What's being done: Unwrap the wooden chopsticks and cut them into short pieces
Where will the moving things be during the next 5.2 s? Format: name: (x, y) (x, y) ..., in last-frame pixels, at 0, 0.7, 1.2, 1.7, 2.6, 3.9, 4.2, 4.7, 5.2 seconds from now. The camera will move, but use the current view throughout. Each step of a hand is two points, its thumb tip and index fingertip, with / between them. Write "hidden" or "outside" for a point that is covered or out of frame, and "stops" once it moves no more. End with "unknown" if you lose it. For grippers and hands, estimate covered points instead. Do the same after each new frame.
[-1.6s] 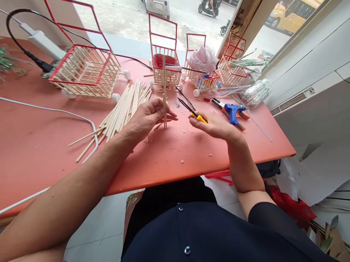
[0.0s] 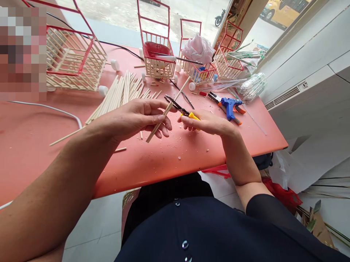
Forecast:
wooden chopstick with short guide piece: (166, 114) (165, 114) (164, 114) (164, 112) (162, 112) (168, 101) (170, 99) (174, 96) (171, 103)
left hand: (173, 120)/(177, 114) (174, 122)/(179, 116) (172, 120)/(179, 113) (169, 120)/(177, 114) (165, 116)/(174, 112) (168, 113)/(169, 114) (163, 108)/(165, 115) (153, 108)/(168, 103) (152, 114)/(166, 111)
right hand: (174, 118)/(185, 127) (172, 117)/(183, 125) (170, 118)/(182, 123) (171, 115)/(185, 124) (166, 116)/(187, 124) (168, 113)/(179, 123) (167, 112)/(177, 122) (167, 109)/(179, 122) (167, 113)/(184, 124)

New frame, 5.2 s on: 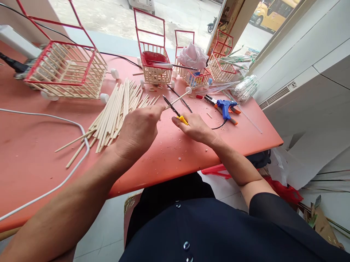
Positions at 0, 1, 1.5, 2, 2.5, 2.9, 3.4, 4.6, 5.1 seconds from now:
yellow-handled wire cutters: (179, 116) (178, 112) (173, 110) (177, 113) (176, 115) (178, 111) (180, 110) (178, 115) (177, 115)
wooden chopstick with short guide piece: (170, 106) (168, 99) (164, 99) (170, 101) (166, 105) (165, 103) (167, 101) (165, 105) (165, 105)
left hand: (152, 118)/(165, 114) (151, 111)/(162, 108) (151, 112)/(158, 114) (163, 110)/(168, 114) (161, 112)/(164, 117) (163, 111)/(168, 111) (173, 112)/(171, 109) (170, 116)/(169, 116) (170, 115)/(166, 116)
right hand: (165, 117)/(182, 126) (165, 112)/(177, 121) (165, 112)/(174, 122) (175, 116)/(178, 118) (170, 117)/(177, 122) (165, 115)/(177, 123) (166, 114)/(176, 124) (168, 118)/(182, 124) (166, 117)/(182, 124)

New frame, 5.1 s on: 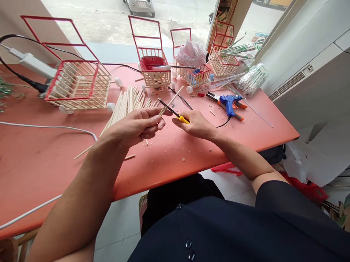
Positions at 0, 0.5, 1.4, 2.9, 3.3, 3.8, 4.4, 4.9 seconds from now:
yellow-handled wire cutters: (179, 116) (178, 115) (179, 113) (179, 113) (179, 115) (179, 111) (182, 106) (182, 106)
wooden chopstick with short guide piece: (165, 108) (165, 108) (166, 105) (166, 106) (165, 108) (161, 109) (154, 118) (127, 102)
left hand: (169, 118)/(166, 118) (172, 119)/(170, 116) (173, 117)/(168, 114) (171, 117)/(171, 119) (169, 119)/(170, 119) (168, 117)/(167, 117) (159, 111)/(157, 111) (137, 111)/(136, 115)
right hand: (168, 120)/(184, 125) (173, 117)/(178, 121) (167, 117)/(179, 124) (167, 116)/(181, 122) (165, 118)/(183, 123) (162, 109)/(179, 125) (172, 100)/(175, 120) (168, 101)/(176, 119)

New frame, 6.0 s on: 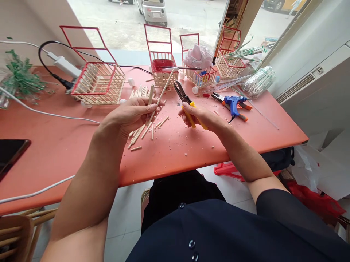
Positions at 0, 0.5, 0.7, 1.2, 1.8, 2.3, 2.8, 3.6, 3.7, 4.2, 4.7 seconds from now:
wooden chopstick with short guide piece: (151, 100) (153, 105) (153, 106) (152, 105) (155, 105) (160, 109) (164, 107) (96, 64) (96, 64) (94, 60) (154, 96)
cut length of wooden chopstick: (162, 95) (163, 96) (162, 99) (162, 99) (165, 102) (172, 115) stops
left hand: (161, 108)/(162, 106) (166, 112)/(164, 109) (166, 113)/(163, 110) (166, 115)/(161, 114) (170, 114)/(165, 113) (163, 105)/(166, 105) (177, 107)/(172, 108) (117, 73)/(105, 68) (119, 74)/(105, 69) (117, 68)/(105, 64) (161, 107)/(153, 106)
right hand: (176, 98)/(179, 115) (175, 99)/(180, 116) (174, 99)/(179, 116) (174, 99)/(179, 116) (176, 100)/(179, 116) (175, 103)/(180, 111) (177, 101)/(181, 110) (176, 104)/(182, 113) stops

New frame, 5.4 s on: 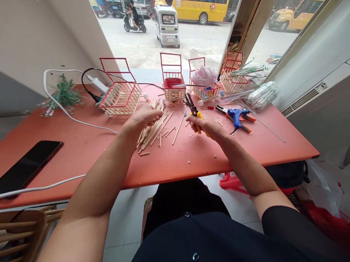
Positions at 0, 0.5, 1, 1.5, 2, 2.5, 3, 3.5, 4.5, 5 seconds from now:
yellow-handled wire cutters: (195, 113) (198, 110) (204, 107) (200, 110) (199, 110) (198, 110) (197, 110) (197, 110) (187, 121) (186, 124)
long wooden chopstick: hidden (183, 138) (188, 132) (188, 128) (116, 106) (121, 103) (126, 101) (127, 99) (175, 91) (186, 100)
left hand: (164, 117)/(157, 113) (187, 140)/(183, 143) (170, 126)/(175, 125) (190, 137)/(189, 139) (115, 110)/(117, 110) unknown
right hand: (184, 116)/(187, 122) (184, 115)/(189, 118) (192, 112)/(195, 113) (188, 114)/(191, 115) (188, 112)/(191, 115) (186, 113)/(189, 116) (186, 114)/(189, 116) (185, 114)/(188, 117) (178, 126)/(183, 128) (175, 128)/(181, 129)

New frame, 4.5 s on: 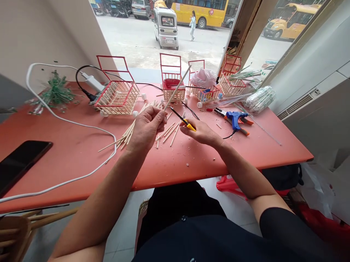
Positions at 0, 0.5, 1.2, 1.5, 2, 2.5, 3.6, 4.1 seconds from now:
yellow-handled wire cutters: (186, 123) (185, 125) (183, 127) (182, 128) (181, 129) (180, 132) (189, 124) (189, 127)
long wooden chopstick: (175, 92) (186, 102) (187, 108) (186, 110) (182, 105) (174, 113) (178, 108) (181, 115)
left hand: (171, 112)/(162, 116) (177, 118)/(171, 122) (174, 122)/(174, 128) (173, 122)/(173, 128) (172, 123)/(172, 128) (173, 124)/(176, 111) (173, 121)/(175, 117) (174, 126)/(178, 121)
right hand: (177, 128)/(181, 130) (174, 130)/(180, 131) (171, 131)/(178, 131) (170, 132)/(179, 133) (167, 132)/(183, 136) (171, 139)/(180, 147) (178, 128)/(187, 134) (177, 128)/(188, 133)

